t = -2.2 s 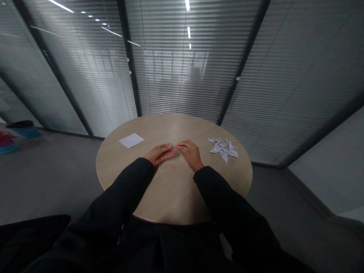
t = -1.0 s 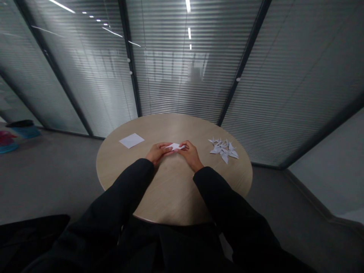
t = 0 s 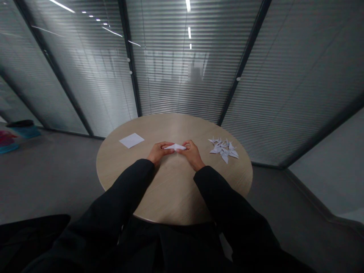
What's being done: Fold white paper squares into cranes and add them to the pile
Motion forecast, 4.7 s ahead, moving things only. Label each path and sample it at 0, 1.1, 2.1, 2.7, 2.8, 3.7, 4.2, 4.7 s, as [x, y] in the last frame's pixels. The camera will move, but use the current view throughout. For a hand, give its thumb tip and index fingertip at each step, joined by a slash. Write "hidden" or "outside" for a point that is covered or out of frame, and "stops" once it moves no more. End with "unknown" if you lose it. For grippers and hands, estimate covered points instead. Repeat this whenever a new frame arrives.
right hand: [177, 150]/[183, 146] [176, 149]/[178, 148] [177, 149]/[174, 149] [178, 148]/[172, 147] [178, 146]/[174, 141] [177, 147]/[175, 147] [178, 147]/[175, 148] [176, 149]/[176, 151]

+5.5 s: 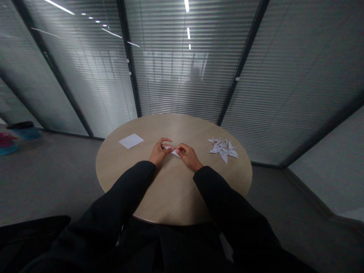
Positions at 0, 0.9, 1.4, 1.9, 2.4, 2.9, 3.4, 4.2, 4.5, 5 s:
partly folded white paper crane: [174, 152] [174, 151] [176, 150] [175, 152] [177, 149] [174, 151] [173, 147] [175, 147] [174, 146] [174, 144]
left hand: [175, 148]/[171, 141] [174, 153]/[172, 146] [177, 152]/[176, 147] [178, 154]/[176, 155] [179, 152]/[176, 154] [176, 152]/[173, 156] [176, 150]/[175, 149] [174, 148]/[175, 148] [172, 146]/[174, 148] [170, 141]/[172, 144]
right hand: [176, 150]/[176, 153] [175, 151]/[176, 153] [177, 149]/[178, 151] [176, 147]/[178, 148] [179, 144]/[181, 150] [176, 149]/[173, 149] [178, 147]/[174, 146] [177, 148]/[175, 148] [176, 148]/[174, 148] [176, 150]/[170, 146]

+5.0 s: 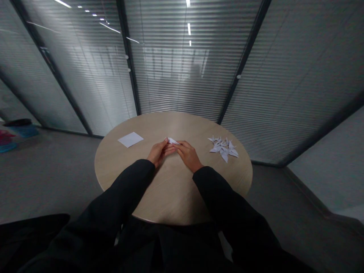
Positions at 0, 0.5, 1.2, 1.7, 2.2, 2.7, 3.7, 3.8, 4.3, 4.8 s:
left hand: [170, 140]/[172, 143] [172, 144]/[170, 147] [173, 142]/[172, 142] [172, 140]/[172, 142] [169, 138]/[171, 142] [175, 146]/[170, 144] stops
right hand: [176, 149]/[170, 145] [173, 147]/[174, 147] [172, 150]/[173, 153] [171, 150]/[171, 151] [171, 151]/[171, 152] [173, 147]/[172, 148] [177, 146]/[176, 144] stops

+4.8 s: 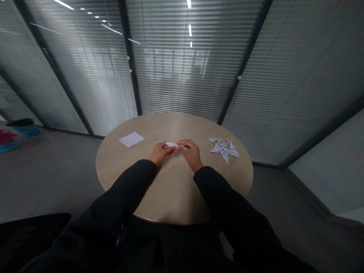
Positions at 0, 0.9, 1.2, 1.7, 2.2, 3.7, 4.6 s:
left hand: [177, 148]/[176, 147] [177, 149]/[176, 147] [176, 148]/[176, 146] [173, 145]/[172, 139] [175, 148]/[171, 147] [174, 142]/[172, 143] [176, 144]/[174, 145]
right hand: [178, 145]/[177, 145] [178, 147]/[178, 147] [178, 147]/[176, 148] [179, 148]/[173, 146] [174, 148]/[176, 144] [171, 155]/[174, 155] [171, 156]/[173, 156]

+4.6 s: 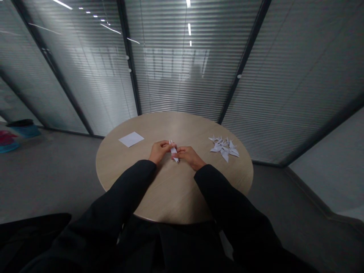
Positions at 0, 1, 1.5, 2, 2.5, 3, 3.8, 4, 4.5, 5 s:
right hand: [171, 155]/[173, 156] [173, 149]/[174, 151] [175, 147]/[174, 144] [177, 146]/[175, 146] [176, 146]/[179, 147] [174, 148]/[175, 148] [171, 152]/[170, 156] [171, 152]/[169, 156] [171, 152]/[169, 155] [169, 154]/[167, 158]

